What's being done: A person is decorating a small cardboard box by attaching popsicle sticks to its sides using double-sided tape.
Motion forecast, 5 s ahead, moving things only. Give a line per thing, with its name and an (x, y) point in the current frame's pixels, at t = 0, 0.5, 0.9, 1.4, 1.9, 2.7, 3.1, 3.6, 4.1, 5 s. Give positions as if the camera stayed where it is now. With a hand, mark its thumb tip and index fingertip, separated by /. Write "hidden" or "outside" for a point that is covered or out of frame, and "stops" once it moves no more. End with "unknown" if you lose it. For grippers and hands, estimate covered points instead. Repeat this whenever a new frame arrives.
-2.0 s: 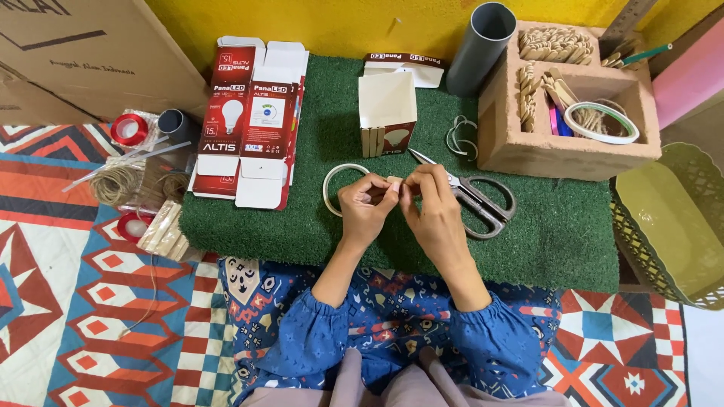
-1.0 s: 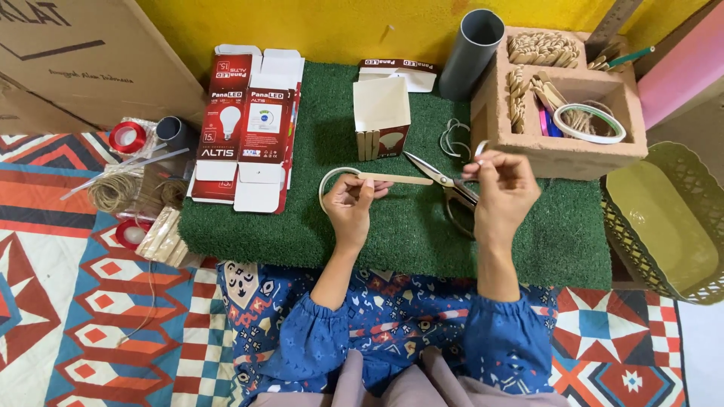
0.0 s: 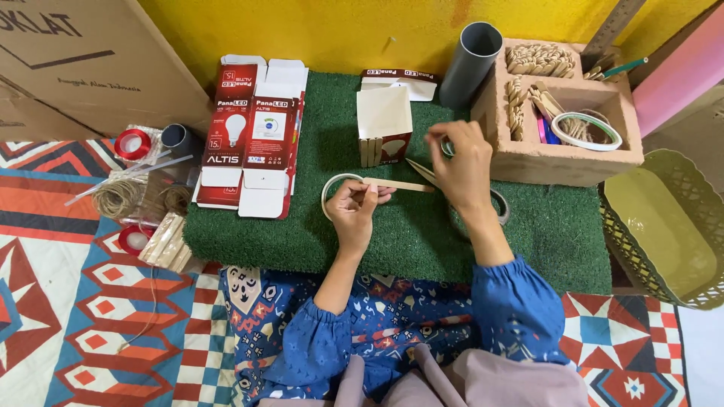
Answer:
small open red and white cardboard box: (385, 127) (385, 127) (385, 127) (385, 127) (385, 127) (385, 127) (397, 131) (395, 139) stops
wooden popsicle stick: (398, 184) (397, 182) (398, 183) (398, 183) (397, 178) (426, 152) (421, 149) (403, 153) stops
left hand: (375, 183)/(374, 189) (378, 183)/(377, 188) (377, 183)/(377, 189) (376, 184)/(375, 189) (375, 179)/(377, 183) (377, 159)/(339, 96) (393, 162)/(378, 113) (401, 160)/(379, 125) (401, 162)/(378, 118) (400, 161)/(384, 103)
right hand: (429, 136)/(429, 135) (434, 170)/(435, 162) (440, 183)/(438, 174) (434, 183)/(432, 182) (454, 126)/(450, 127) (428, 154)/(428, 148) (426, 147)/(425, 143) (408, 152)/(408, 143) (404, 154)/(403, 146) (404, 151)/(402, 144)

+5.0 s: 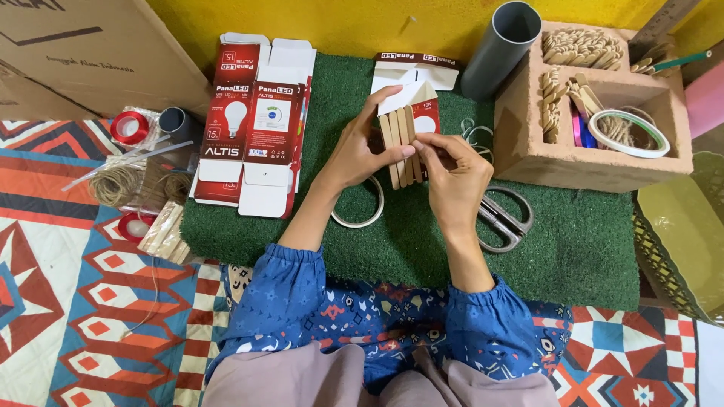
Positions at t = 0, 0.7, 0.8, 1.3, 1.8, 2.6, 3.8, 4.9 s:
wooden popsicle stick: (414, 144) (413, 144) (413, 144) (412, 143) (412, 143) (410, 144) (411, 148) (417, 171)
left hand: (415, 153)/(399, 86) (414, 149)/(399, 84) (414, 149)/(399, 84) (413, 149)/(399, 84) (414, 151)/(399, 84) (413, 150)/(401, 85) (413, 153)/(402, 80) (421, 153)/(410, 77)
right hand: (419, 143)/(418, 135) (419, 142)/(418, 133) (419, 143)/(418, 133) (418, 143)/(417, 132) (417, 142)/(418, 134) (417, 144)/(417, 136) (426, 142)/(426, 134) (417, 188)/(432, 185)

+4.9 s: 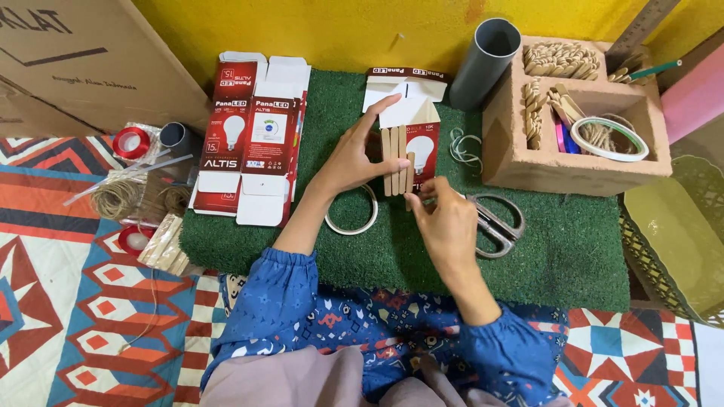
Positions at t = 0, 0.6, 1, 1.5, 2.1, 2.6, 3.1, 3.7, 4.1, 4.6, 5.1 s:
small open red and white cardboard box: (408, 144) (401, 131) (397, 136) (398, 132) (398, 133) (397, 132) (396, 131) (394, 132) (402, 135) stops
wooden popsicle stick: (409, 181) (417, 163) (401, 150) (400, 143) (400, 144) (400, 143) (398, 142) (397, 144) (401, 149) stops
left hand: (412, 164)/(400, 92) (404, 133)/(396, 119) (398, 126)/(383, 128) (400, 129)/(396, 102) (398, 127)/(394, 106) (398, 130)/(395, 101) (397, 131)/(392, 108) (397, 140)/(387, 119) (400, 144)/(398, 125) stops
right hand: (410, 198)/(424, 194) (421, 181)/(421, 175) (409, 168)/(409, 161) (408, 160)/(409, 154) (408, 161)/(408, 153) (407, 160)/(407, 146) (408, 161)/(402, 149) (404, 161)/(416, 156) (416, 145)/(431, 117) (419, 145)/(413, 123) (415, 144)/(414, 127)

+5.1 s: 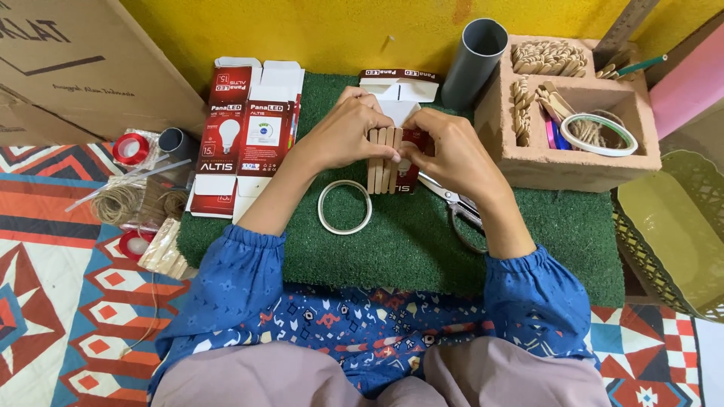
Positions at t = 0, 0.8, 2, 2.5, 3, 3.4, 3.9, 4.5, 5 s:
left hand: (389, 155)/(388, 136) (393, 153)/(381, 139) (384, 141)/(384, 127) (371, 166)/(367, 145) (375, 160)/(374, 147) (376, 162)/(376, 148) (385, 164)/(373, 152) (379, 167)/(373, 150) (366, 160)/(373, 144)
right hand: (407, 152)/(406, 135) (404, 149)/(404, 132) (405, 146)/(405, 135) (397, 167)/(400, 141) (397, 167)/(405, 150) (395, 166)/(406, 153) (402, 155)/(404, 154) stops

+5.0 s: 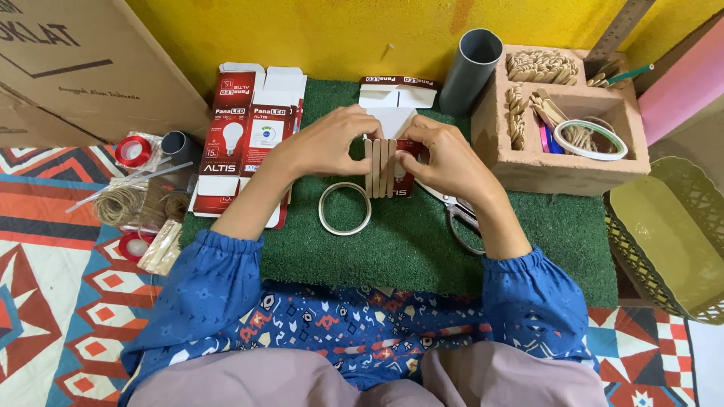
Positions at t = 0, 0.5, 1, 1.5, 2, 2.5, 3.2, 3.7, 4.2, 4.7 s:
small open red and white cardboard box: (390, 150) (393, 148) (378, 134) (374, 135) (375, 137) (383, 135) (384, 136) (374, 132) (369, 132) (370, 138)
wooden popsicle stick: (391, 168) (393, 166) (377, 156) (374, 155) (375, 157) (383, 157) (387, 141) (372, 149) (368, 156) (370, 162)
left hand: (366, 163)/(373, 148) (368, 156)/(371, 146) (372, 174)/(343, 97) (376, 177)/(348, 107) (374, 178)/(351, 109) (366, 178)/(355, 116) (371, 159)/(364, 133) (358, 162)/(352, 115) (352, 171)/(344, 113) (357, 178)/(330, 104)
right hand: (401, 158)/(403, 158) (401, 156)/(399, 148) (393, 144)/(384, 139) (386, 141)/(379, 136) (383, 149)/(379, 142) (392, 146)/(387, 134) (389, 141)/(405, 104) (382, 159)/(403, 109) (376, 165)/(396, 105) (389, 162)/(415, 105)

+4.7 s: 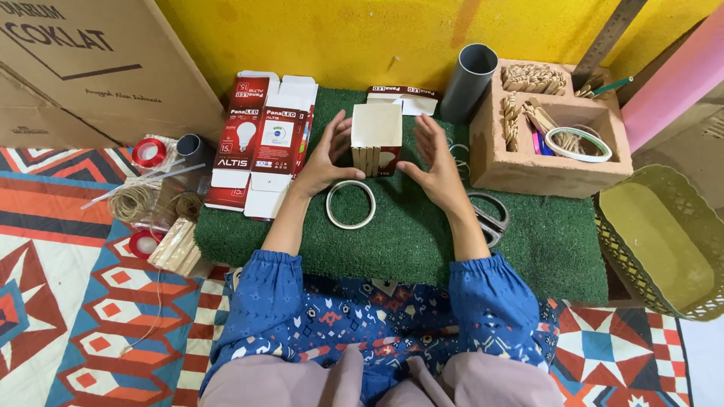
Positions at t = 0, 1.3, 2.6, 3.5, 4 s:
wooden popsicle stick: hidden (551, 124) (401, 233) stops
white double-sided tape roll: (351, 205) (363, 208) (380, 204) (357, 234) (346, 227)
left hand: (367, 180)/(344, 111) (377, 231)/(377, 224) (385, 216)/(393, 212) (381, 229)/(376, 230) (362, 221)/(364, 226)
right hand: (398, 165)/(423, 113) (547, 133)/(550, 125) (419, 214)/(420, 205) (416, 219)/(414, 219) (469, 235)/(478, 217)

